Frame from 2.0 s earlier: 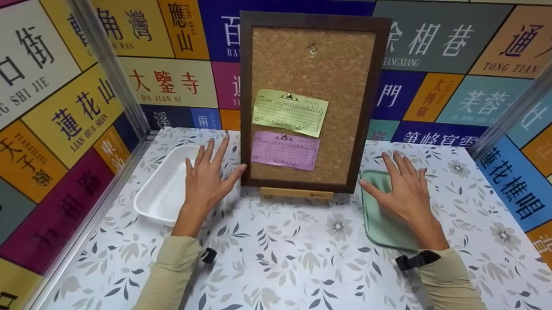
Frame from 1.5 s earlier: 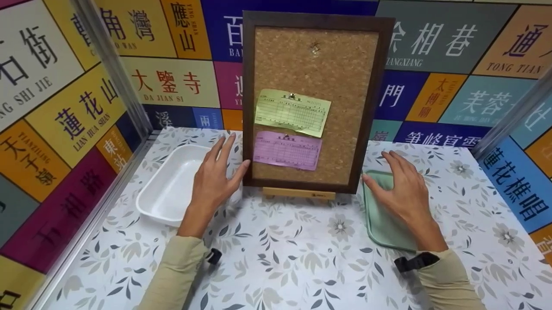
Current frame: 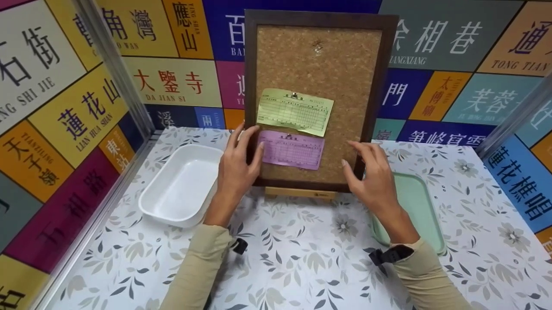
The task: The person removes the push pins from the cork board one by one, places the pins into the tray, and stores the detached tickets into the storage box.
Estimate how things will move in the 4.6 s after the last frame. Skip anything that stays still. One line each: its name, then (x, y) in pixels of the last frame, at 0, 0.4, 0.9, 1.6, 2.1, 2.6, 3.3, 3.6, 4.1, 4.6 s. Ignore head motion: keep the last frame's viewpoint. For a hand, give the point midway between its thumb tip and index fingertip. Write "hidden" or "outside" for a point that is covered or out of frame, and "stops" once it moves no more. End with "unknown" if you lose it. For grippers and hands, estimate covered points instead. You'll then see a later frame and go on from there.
right hand: (351, 149) (339, 147) (323, 148) (307, 145) (299, 140) (297, 137) (297, 135) stops

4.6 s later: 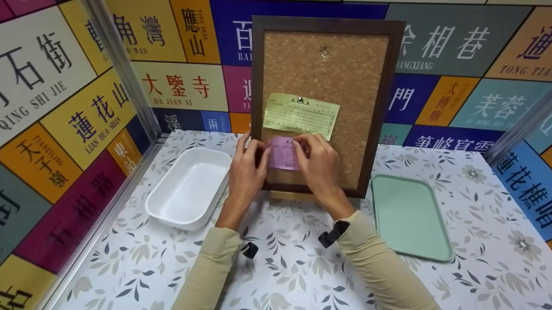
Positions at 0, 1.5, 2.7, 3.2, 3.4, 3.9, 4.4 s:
small metal push pin: (294, 140) (295, 142) (300, 147) (308, 152) (313, 153) (334, 156) (355, 158)
right hand: (300, 137) (301, 140) (306, 146) (315, 152) (321, 153) (341, 155) (361, 157)

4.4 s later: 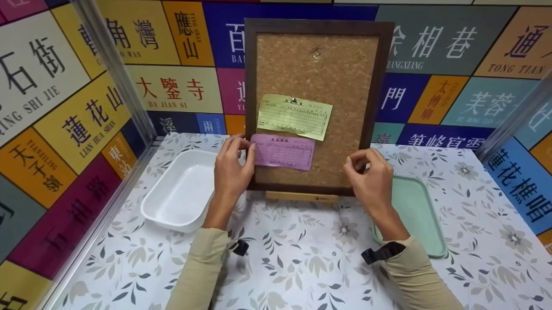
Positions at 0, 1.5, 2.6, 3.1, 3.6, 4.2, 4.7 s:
pink paper ticket: (283, 152) (268, 149) (248, 148) (237, 151) (224, 161) (214, 169) (210, 175)
small metal push pin: (348, 157) (388, 176) (390, 176) (390, 177) (389, 180) (389, 181) (388, 189)
left hand: (258, 141) (245, 138) (223, 132) (213, 132) (207, 133) (203, 137) (200, 143)
right hand: (354, 156) (397, 174) (398, 174) (397, 175) (397, 176) (396, 180) (394, 187)

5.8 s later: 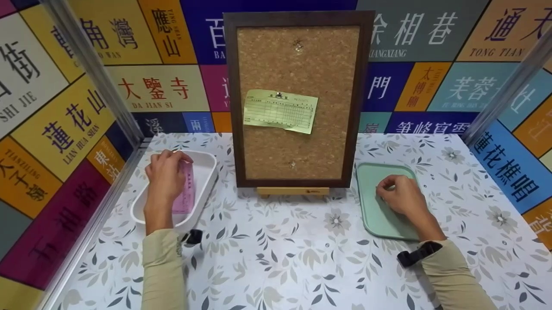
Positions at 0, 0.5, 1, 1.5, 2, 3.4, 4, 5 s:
pink paper ticket: (184, 189) (187, 195) (180, 201) stops
left hand: (191, 161) (197, 165) (198, 165) (201, 165) (204, 160) (237, 133) (249, 125) (250, 110)
right hand: (385, 186) (384, 186) (385, 186) (387, 188) (388, 183) (373, 154) (344, 144) (313, 119)

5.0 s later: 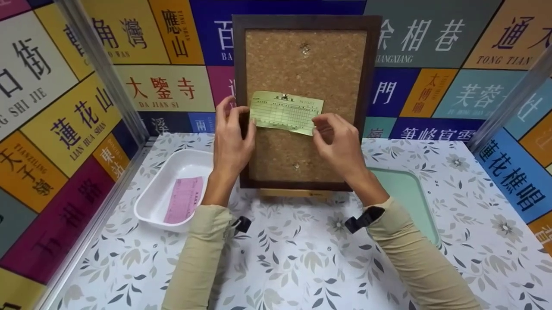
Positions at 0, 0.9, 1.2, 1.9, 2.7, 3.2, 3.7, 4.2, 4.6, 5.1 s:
right hand: (319, 122) (303, 114) (300, 109) (293, 98) (291, 95) (290, 94) (289, 95) (288, 96) (287, 98) (289, 103)

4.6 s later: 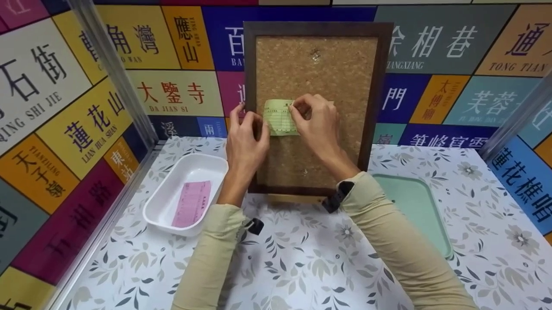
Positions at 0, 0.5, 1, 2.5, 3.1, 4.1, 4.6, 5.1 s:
yellow-green paper ticket: (285, 118) (289, 118) (286, 119) (256, 130) (246, 140) (213, 163) (205, 176) (195, 178)
small metal push pin: (291, 105) (291, 110) (299, 114) (356, 146) (380, 160) (394, 179) (391, 182) (394, 184)
left hand: (270, 120) (270, 121) (263, 121) (229, 134) (218, 136) (195, 141) (193, 143) (183, 145)
right hand: (297, 104) (298, 109) (306, 113) (363, 144) (387, 158) (399, 176) (397, 178) (398, 181)

